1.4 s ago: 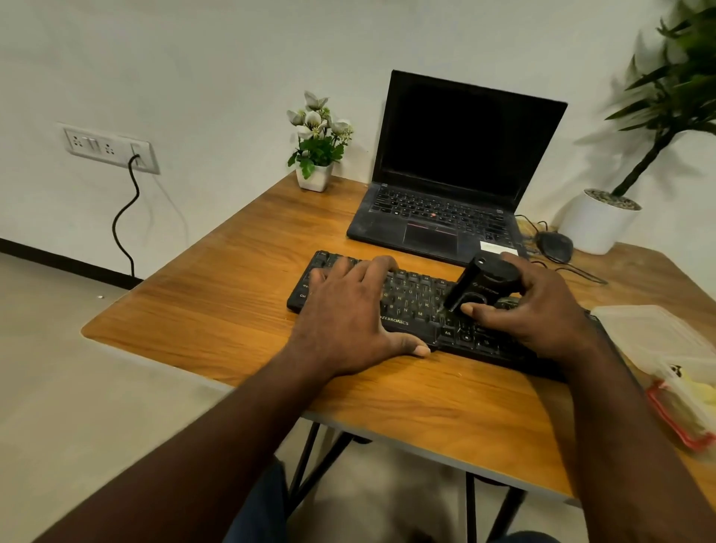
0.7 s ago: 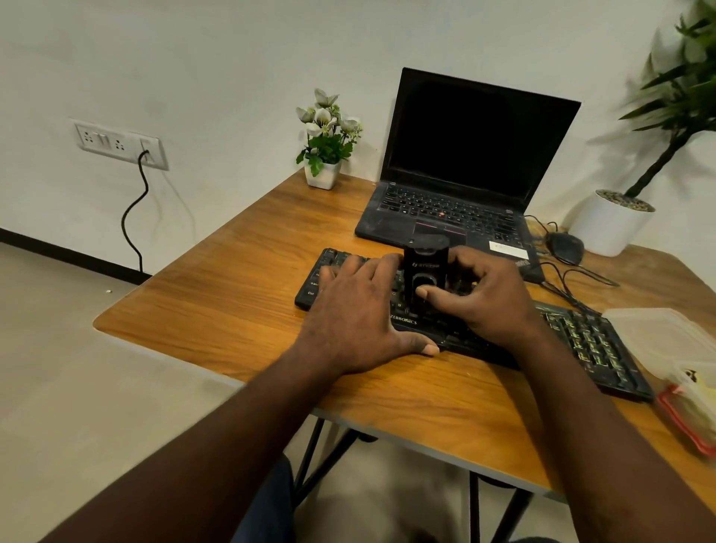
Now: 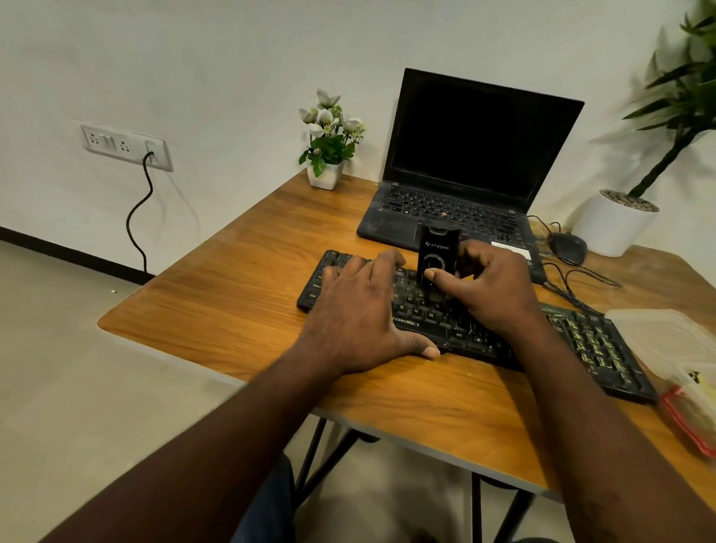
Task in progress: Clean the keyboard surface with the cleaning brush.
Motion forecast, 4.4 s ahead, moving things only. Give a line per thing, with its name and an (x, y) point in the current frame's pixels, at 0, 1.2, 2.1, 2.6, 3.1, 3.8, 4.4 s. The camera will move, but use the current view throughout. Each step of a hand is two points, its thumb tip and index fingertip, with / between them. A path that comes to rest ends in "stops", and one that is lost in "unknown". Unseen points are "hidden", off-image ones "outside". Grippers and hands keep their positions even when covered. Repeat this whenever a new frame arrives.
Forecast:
black cleaning brush: (437, 257) (427, 260) (398, 252) (409, 255) (417, 286) (461, 257) (502, 284)
left hand: (445, 349)/(401, 260) (355, 271)/(361, 260) (350, 278)/(354, 250) (354, 279)/(356, 253) (357, 279)/(359, 260) (405, 296)/(395, 284) (462, 347)/(428, 300)
right hand: (430, 271)/(439, 255) (423, 272)/(430, 251) (395, 266)/(403, 255) (404, 265)/(413, 253) (417, 300)/(416, 277) (452, 268)/(467, 255) (485, 305)/(499, 273)

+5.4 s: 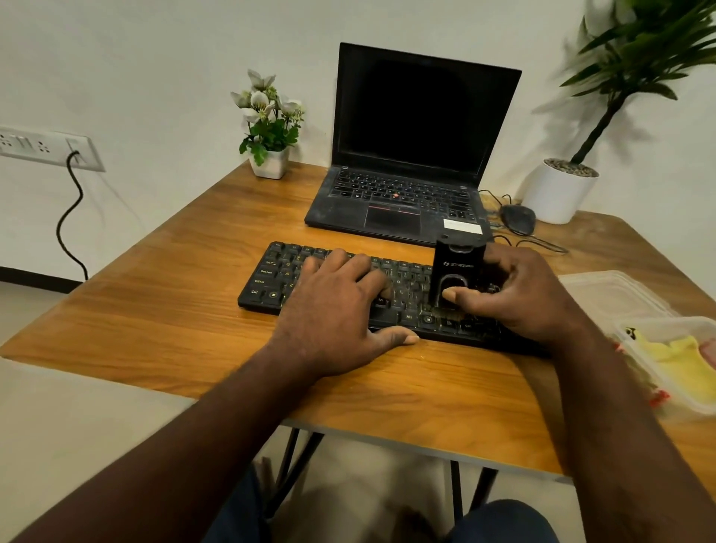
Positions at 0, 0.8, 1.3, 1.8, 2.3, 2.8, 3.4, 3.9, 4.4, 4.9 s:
black cleaning brush: (456, 272) (461, 275) (472, 277) (464, 285) (474, 290) (439, 303) (400, 294) (403, 289) (411, 282) (409, 304)
black external keyboard: (408, 299) (409, 296) (410, 296) (411, 291) (400, 292) (385, 300) (377, 313) stops
left hand: (420, 330)/(387, 286) (417, 329)/(387, 282) (417, 329)/(384, 285) (412, 324)/(380, 278) (408, 326)/(375, 283) (391, 339)/(359, 301) (387, 358)/(357, 311) stops
right hand: (449, 298)/(448, 268) (457, 301)/(452, 266) (461, 305)/(457, 268) (453, 315)/(453, 286) (463, 318)/(470, 287) (425, 328)/(434, 293) (400, 318)/(399, 279) (397, 319)/(402, 276) (404, 313)/(409, 265) (404, 329)/(404, 286)

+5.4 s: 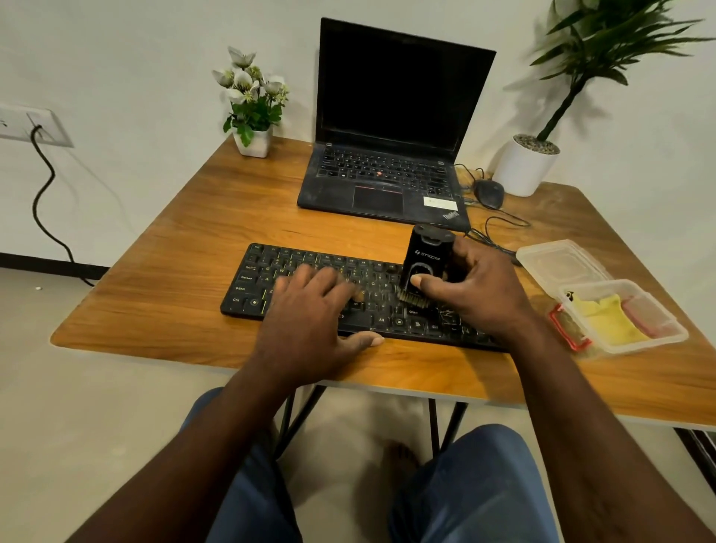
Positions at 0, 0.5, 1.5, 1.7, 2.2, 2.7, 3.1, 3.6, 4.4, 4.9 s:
black cleaning brush: (425, 262) (380, 277) (427, 263) (378, 293) (461, 292) (415, 280) (410, 275) (421, 273) stops
right hand: (417, 279)/(424, 243) (378, 293)/(380, 259) (418, 278)/(427, 245) (377, 311)/(384, 283) (454, 314)/(459, 285) (418, 303)/(416, 274) (412, 296)/(411, 266) (420, 298)/(418, 266) (415, 286)/(423, 255) (413, 291)/(419, 253)

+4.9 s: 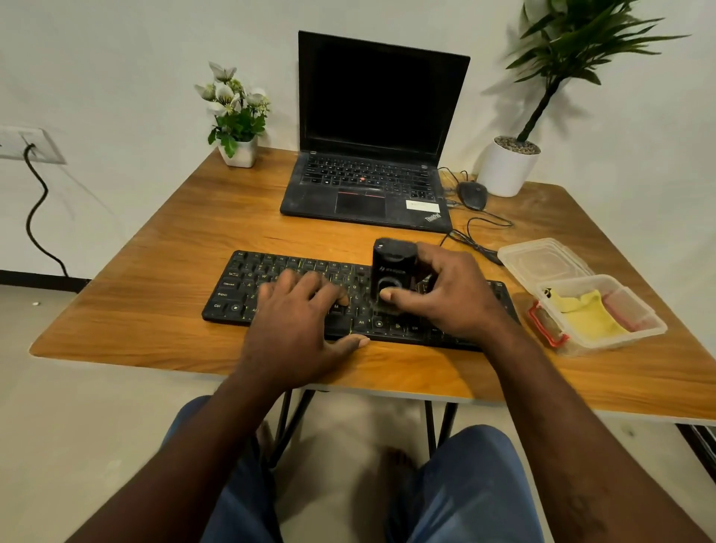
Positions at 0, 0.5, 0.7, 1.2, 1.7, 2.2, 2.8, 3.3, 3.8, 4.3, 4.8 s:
black cleaning brush: (394, 272) (393, 287) (420, 258) (380, 272) (384, 260) (401, 255) (410, 251) (398, 280) (417, 244) (370, 254) (365, 234)
right hand: (387, 291)/(392, 254) (391, 308)/(390, 274) (412, 274)/(424, 248) (377, 288)/(380, 252) (373, 280)/(380, 244) (387, 270)/(398, 235) (400, 266)/(410, 232) (390, 305)/(389, 271) (404, 259)/(413, 228) (361, 274)/(367, 248) (357, 245)/(366, 217)

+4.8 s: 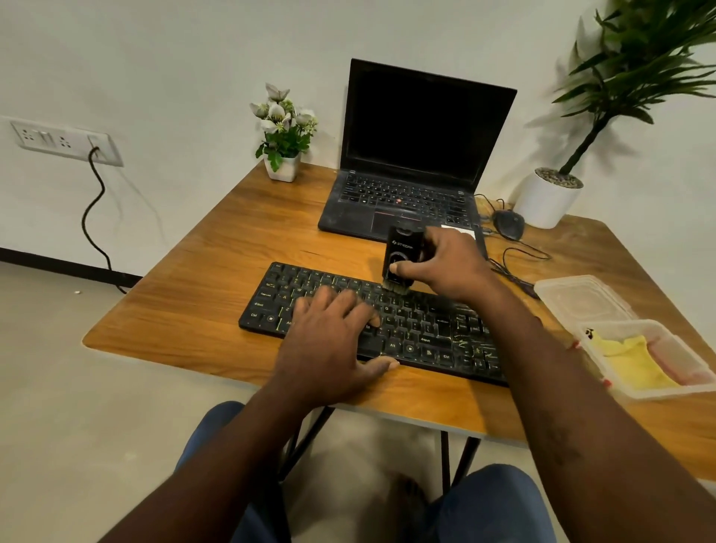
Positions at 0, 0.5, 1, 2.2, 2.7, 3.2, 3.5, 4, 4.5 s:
black cleaning brush: (403, 257) (397, 254) (384, 254) (451, 271) (454, 273) (390, 272) (463, 281) (413, 297) (427, 317)
right hand: (395, 268)/(405, 241) (392, 269)/(400, 240) (381, 271)/(387, 246) (444, 285)/(452, 255) (446, 287)/(453, 263) (383, 291)/(391, 253) (455, 296)/(464, 265) (415, 316)/(410, 283) (427, 336)/(415, 301)

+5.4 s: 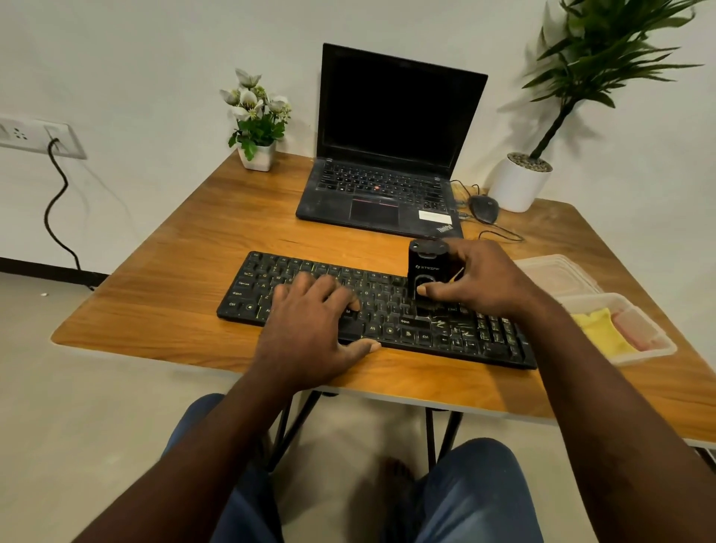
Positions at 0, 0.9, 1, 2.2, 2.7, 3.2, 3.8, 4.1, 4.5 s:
black cleaning brush: (427, 272) (389, 291) (412, 267) (424, 311) (434, 309) (429, 282) (424, 279) (423, 284) (461, 278)
left hand: (379, 339)/(354, 302) (378, 338)/(353, 297) (379, 339)/(357, 302) (406, 342)/(380, 307) stops
right hand: (423, 292)/(416, 255) (390, 309)/(379, 278) (406, 287)/(405, 250) (412, 328)/(420, 301) (423, 327)/(430, 303) (424, 296)/(430, 262) (423, 299)/(422, 270) (422, 301)/(422, 278) (462, 298)/(460, 274)

